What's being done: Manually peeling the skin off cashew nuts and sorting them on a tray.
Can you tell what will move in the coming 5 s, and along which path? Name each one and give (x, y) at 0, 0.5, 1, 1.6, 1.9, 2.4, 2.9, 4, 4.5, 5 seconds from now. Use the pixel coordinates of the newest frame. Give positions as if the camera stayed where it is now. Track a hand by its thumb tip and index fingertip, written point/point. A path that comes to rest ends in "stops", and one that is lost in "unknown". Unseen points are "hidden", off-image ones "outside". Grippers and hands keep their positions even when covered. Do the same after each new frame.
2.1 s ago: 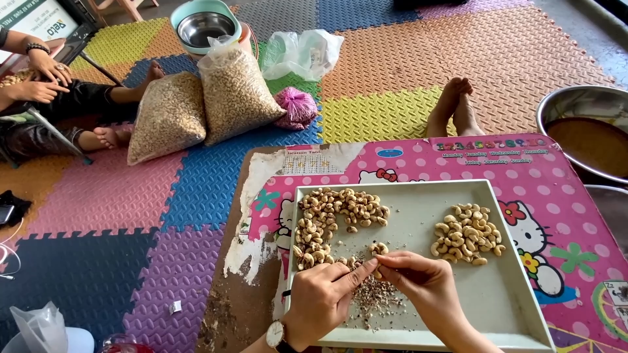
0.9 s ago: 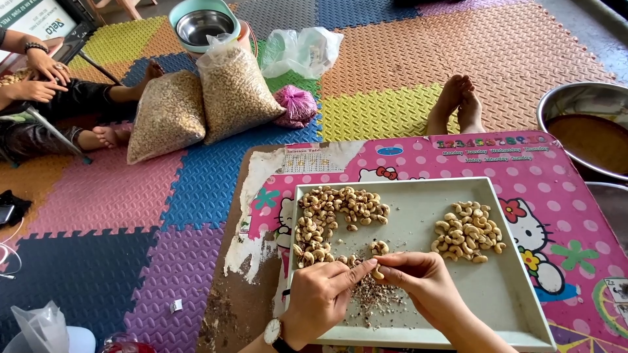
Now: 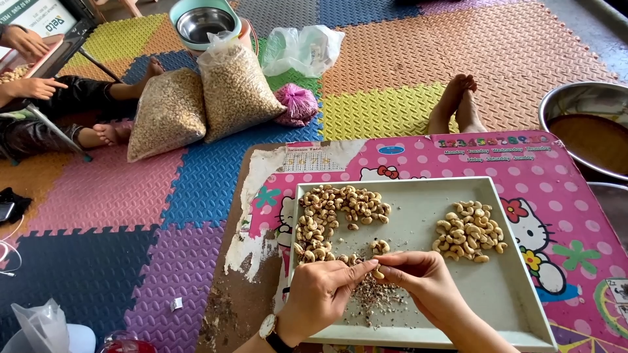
left hand: (357, 281)/(377, 263) (351, 282)/(376, 260) (359, 281)/(377, 263) (350, 279)/(372, 259) (356, 275)/(363, 254) (352, 283)/(378, 258) (356, 286)/(376, 260) (361, 282)/(371, 265) (359, 283)/(367, 266) (356, 277)/(364, 260)
right hand: (387, 273)/(382, 262) (387, 273)/(382, 261) (387, 275)/(383, 261) (386, 272)/(377, 257) (385, 270)/(377, 257) (383, 278)/(392, 273) (383, 283)/(381, 261) (378, 289)/(377, 266) stops

